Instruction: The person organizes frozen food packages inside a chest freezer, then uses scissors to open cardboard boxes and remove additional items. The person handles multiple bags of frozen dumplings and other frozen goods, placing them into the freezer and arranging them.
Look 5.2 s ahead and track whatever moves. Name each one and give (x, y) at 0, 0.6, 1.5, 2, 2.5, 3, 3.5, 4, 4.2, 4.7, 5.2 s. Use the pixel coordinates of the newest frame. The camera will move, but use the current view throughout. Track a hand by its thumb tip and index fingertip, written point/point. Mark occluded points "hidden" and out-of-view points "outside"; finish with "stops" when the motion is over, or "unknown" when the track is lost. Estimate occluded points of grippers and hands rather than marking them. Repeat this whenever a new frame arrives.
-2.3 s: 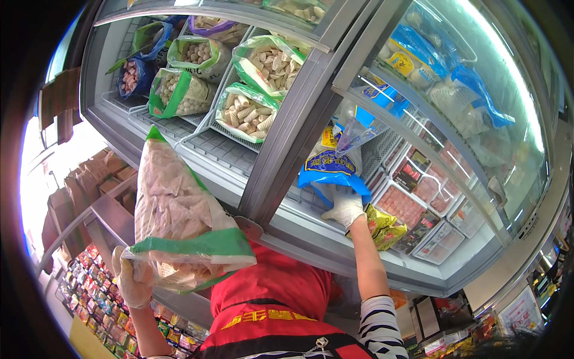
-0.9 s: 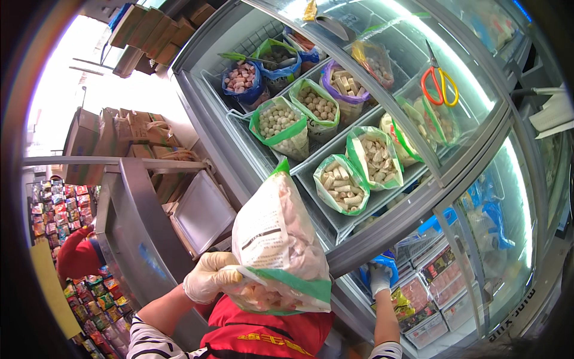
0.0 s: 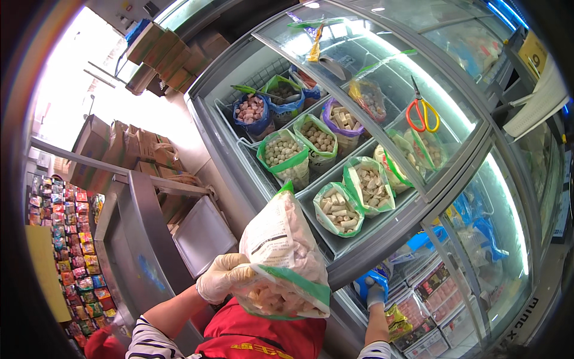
green and clear bag of dumplings: (283, 260) (283, 259) (276, 201) (295, 176) (303, 189) (294, 154) (291, 159) (292, 156) stops
light blue and clear bag of white balls: (372, 280) (379, 275) hidden hidden (382, 247) stops
left hand: (254, 267)/(248, 278) (261, 263)/(263, 276) (233, 146)/(244, 160) (235, 120)/(240, 130) (277, 156)/(283, 161) (263, 150)/(271, 152) (256, 149)/(262, 153) (257, 150)/(257, 149) stops
right hand: (370, 282)/(370, 277) (369, 291)/(369, 287) (302, 220)/(312, 219) (319, 179)/(328, 177) (323, 208)/(324, 203) (308, 173)/(314, 153) (362, 198)/(381, 190) (408, 184)/(413, 199) (410, 182)/(394, 190) (402, 190)/(407, 196) (332, 218)/(352, 212)

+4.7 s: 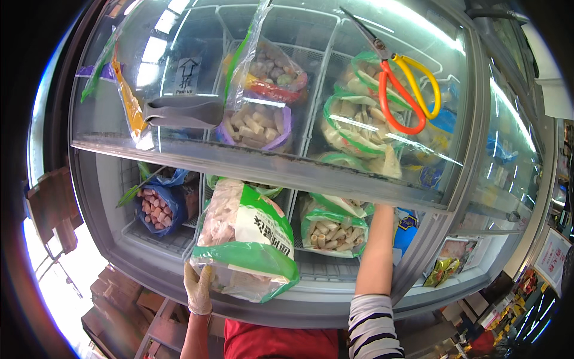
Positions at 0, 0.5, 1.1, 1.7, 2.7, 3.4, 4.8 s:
green bag of frozen rolls: (335, 232) (329, 230) (334, 229) (327, 235) (319, 224) (319, 228) (317, 218)
left hand: (208, 266)/(204, 257) (206, 271)/(202, 261) (320, 257)/(294, 238) (300, 239)/(298, 227) (297, 223)/(297, 209) (301, 227)/(298, 210) (337, 233)/(341, 213)
right hand: (382, 152)/(387, 148) (333, 245)/(348, 226) (362, 236)/(369, 222) (355, 252)/(351, 247) (331, 246)/(327, 240) (335, 220)/(325, 216) (344, 240)/(356, 230)

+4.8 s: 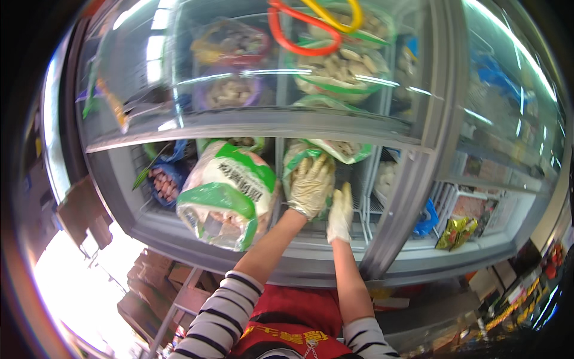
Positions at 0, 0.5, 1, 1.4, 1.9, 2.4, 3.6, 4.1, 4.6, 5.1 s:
green and clear bag of dumplings: (227, 196) (220, 197) (222, 199) (260, 232) (334, 239) (351, 202) (364, 201) (361, 190) (374, 186) (381, 179)
green bag of frozen rolls: (305, 171) (307, 167) (305, 172) (311, 169) (317, 165) (311, 165) (302, 173) stops
left hand: (331, 186)/(332, 164) (338, 188)/(339, 175) (318, 216)/(319, 204) (317, 221)/(320, 211) (338, 202)/(348, 193) (332, 199)/(342, 188) (332, 195)/(327, 199) (315, 201)/(313, 185) (336, 208)/(332, 192) (349, 204)/(337, 187)
right hand: (337, 193)/(352, 182) (220, 236)/(211, 187) (234, 196)/(227, 197) (278, 299)/(295, 302) (367, 258)/(364, 247) (375, 216)/(371, 212) (375, 202)/(376, 194) (360, 188)/(367, 178) (352, 200)/(359, 187) (350, 200)/(357, 184)

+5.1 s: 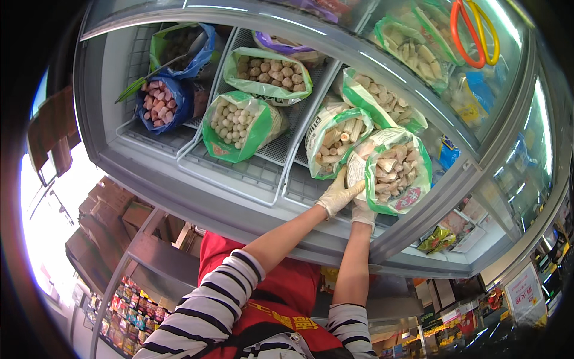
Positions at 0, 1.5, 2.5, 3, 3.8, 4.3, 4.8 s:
green and clear bag of dumplings: (390, 171) (386, 174) (375, 187) (369, 177) (356, 171) (369, 170) (377, 169)
left hand: (365, 184)/(349, 164) (354, 171)/(352, 149) (382, 157)/(381, 134) (380, 148)/(384, 134) (375, 133)/(380, 128) (358, 168)/(364, 147) (350, 177)/(358, 151)
right hand: (358, 180)/(366, 167) (364, 205)/(360, 194) (384, 132)/(386, 132) (380, 129)/(383, 132) (369, 120)/(374, 117) (403, 155)/(419, 149) (412, 148)/(416, 139)

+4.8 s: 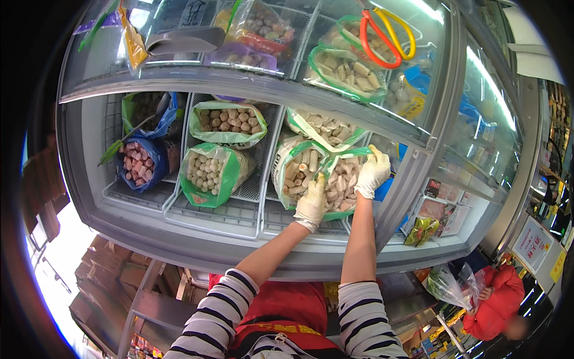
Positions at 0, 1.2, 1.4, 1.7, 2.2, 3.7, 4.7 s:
left hand: (321, 198)/(321, 173) (236, 209)/(233, 193) (237, 208)/(236, 193) (240, 208)/(238, 194) (243, 203)/(241, 189) (267, 160)/(272, 142) (263, 208)/(273, 181)
right hand: (370, 155)/(371, 147) (249, 136)/(247, 129) (245, 137)/(245, 132) (246, 144)/(249, 133) (252, 148)/(254, 145) (321, 187)/(324, 193) (319, 199)/(333, 179)

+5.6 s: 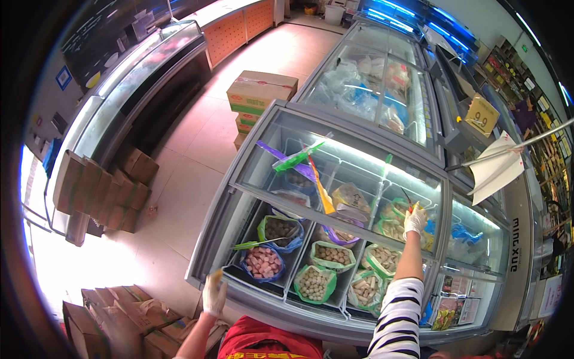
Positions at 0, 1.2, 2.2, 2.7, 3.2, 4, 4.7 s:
scissors with orange and yellow handles: (412, 207) (251, 198) (141, 212) (233, 183) (235, 188) (189, 201) (136, 219)
bunch of colored plastic strips: (303, 166) (263, 190) (150, 229) (165, 192) (205, 183) hidden hidden
dark blue printed bag: hidden hidden (244, 181) (244, 181) (231, 181) (164, 160) (154, 201)
left hand: (226, 284)/(220, 272) (247, 205)/(247, 206) (152, 229)/(154, 226) (164, 189)/(167, 188) (205, 182)/(208, 182) (171, 162)/(176, 162) (147, 199)/(153, 199)
right hand: (407, 213)/(419, 204) (243, 202)/(253, 200) (141, 217)/(142, 217) (224, 182)/(237, 185) (231, 188)/(237, 186) (155, 168)/(162, 167) (133, 207)/(142, 212)

